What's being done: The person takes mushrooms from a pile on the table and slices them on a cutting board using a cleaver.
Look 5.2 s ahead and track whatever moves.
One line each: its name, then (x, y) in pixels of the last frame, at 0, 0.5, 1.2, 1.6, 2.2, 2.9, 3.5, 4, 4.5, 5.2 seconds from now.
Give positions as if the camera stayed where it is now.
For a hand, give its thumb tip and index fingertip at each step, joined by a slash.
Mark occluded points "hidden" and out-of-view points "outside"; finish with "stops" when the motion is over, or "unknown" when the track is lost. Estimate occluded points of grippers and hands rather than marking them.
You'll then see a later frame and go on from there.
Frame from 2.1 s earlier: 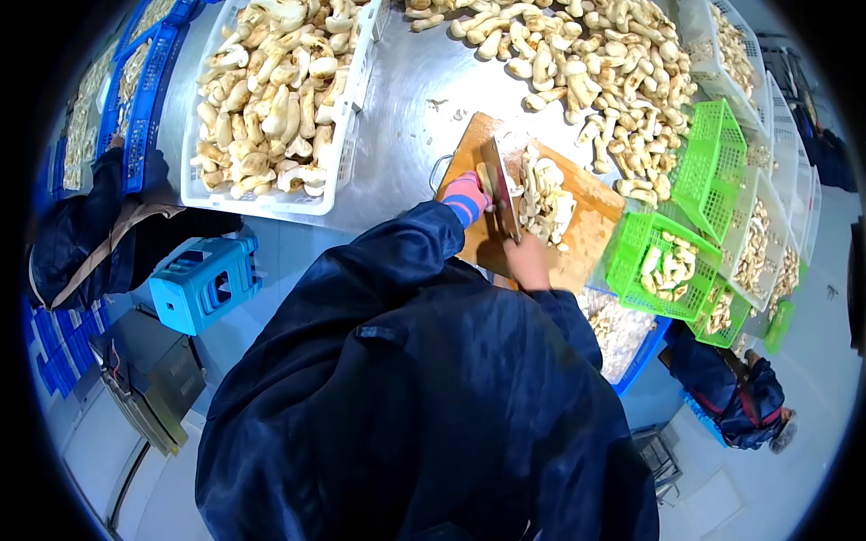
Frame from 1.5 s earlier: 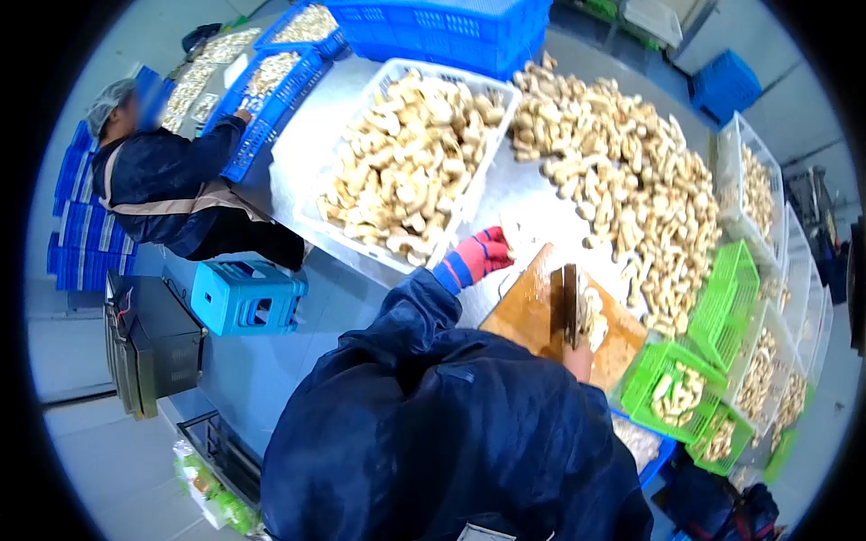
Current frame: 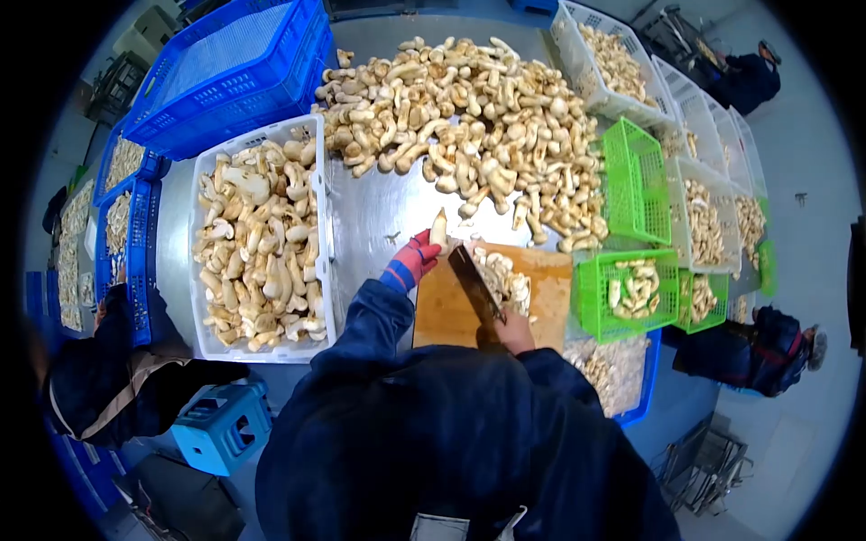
steel cleaver: (475, 281) (458, 296) (462, 306) (491, 286) (468, 279) (480, 282) (483, 279) (479, 281) (478, 300) (462, 292)
pale mushroom: (438, 230) (444, 287) (438, 292) (449, 286) (447, 291) hidden hidden hidden hidden hidden
pale mushroom: hidden hidden hidden hidden hidden hidden (404, 151) (417, 221) (446, 283) (446, 300)
left hand: (438, 247)/(434, 233) (446, 295)/(440, 293) (444, 290)/(444, 291) (451, 300)/(438, 289) (439, 300)/(436, 287) (219, 199)/(231, 204) (414, 162)/(406, 150) (413, 223)/(419, 220) (445, 302)/(437, 278) (445, 298)/(435, 297)
right hand: (498, 318)/(500, 316) (485, 330)/(488, 329) (489, 342)/(490, 342) (505, 325)/(505, 324) (486, 321)/(486, 328) (497, 318)/(503, 316) (497, 321)/(496, 313) (496, 320)/(495, 313) (498, 336)/(499, 336) (482, 328)/(485, 331)

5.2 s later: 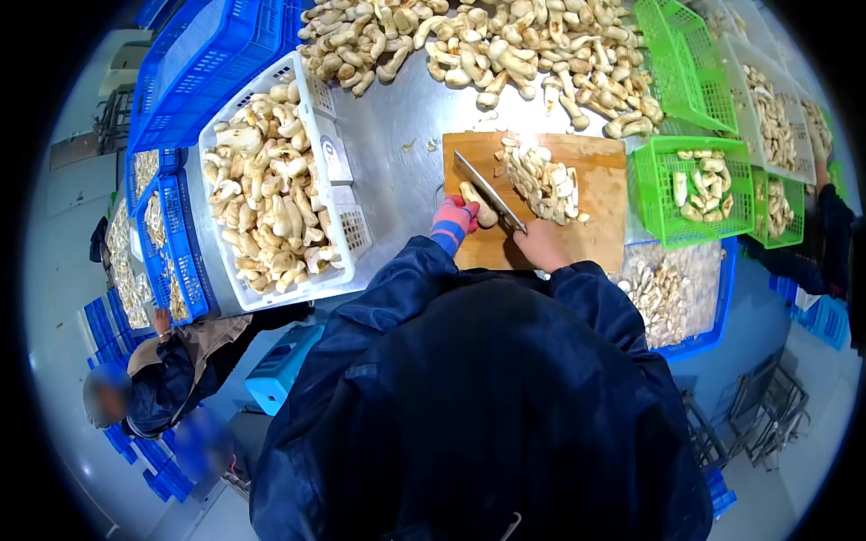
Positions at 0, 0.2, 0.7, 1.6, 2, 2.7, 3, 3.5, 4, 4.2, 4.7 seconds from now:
steel cleaver: (490, 192) (489, 194) (500, 224) (500, 224) (517, 183) (511, 189) (512, 190) (510, 192) (509, 194) (507, 180) (493, 199)
pale mushroom: (478, 204) (479, 203) (469, 207) (472, 209) (471, 205) (270, 194) hidden hidden hidden hidden hidden
pale mushroom: (394, 64) (394, 64) (394, 64) (394, 64) (394, 64) (394, 64) (394, 64) (385, 66) (421, 94) (462, 165) (473, 190)
left hand: (475, 203)/(465, 203) (481, 200)/(469, 199) (474, 207)/(471, 205) (476, 199)/(474, 195) (463, 203)/(471, 194) (286, 192)/(282, 190) (222, 166)/(204, 167) (394, 78)/(389, 66) (421, 98)/(426, 92) (455, 161)/(466, 157) (485, 205)/(471, 193)
right hand: (518, 233)/(524, 236) (521, 234)/(527, 238) (538, 276)/(541, 272) (538, 276)/(538, 273) (539, 227)/(540, 228) (543, 231)/(550, 227) (541, 230)/(548, 224) (541, 238)/(540, 224) (538, 234)/(539, 221) (530, 229)/(532, 225) (520, 239)/(526, 236)

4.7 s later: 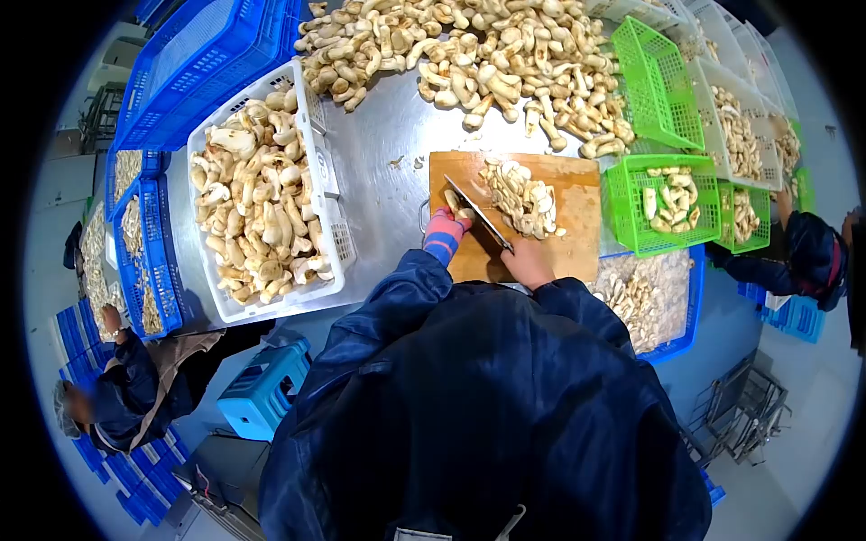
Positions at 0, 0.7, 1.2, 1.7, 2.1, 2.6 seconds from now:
steel cleaver: (479, 214) (476, 207) (485, 230) (480, 184) (495, 207) (485, 194)
right hand: (505, 251)/(509, 248) (506, 246)/(509, 248) (521, 276)/(522, 273) (502, 230)/(502, 239) (519, 247)/(520, 249) (511, 234)/(514, 234)

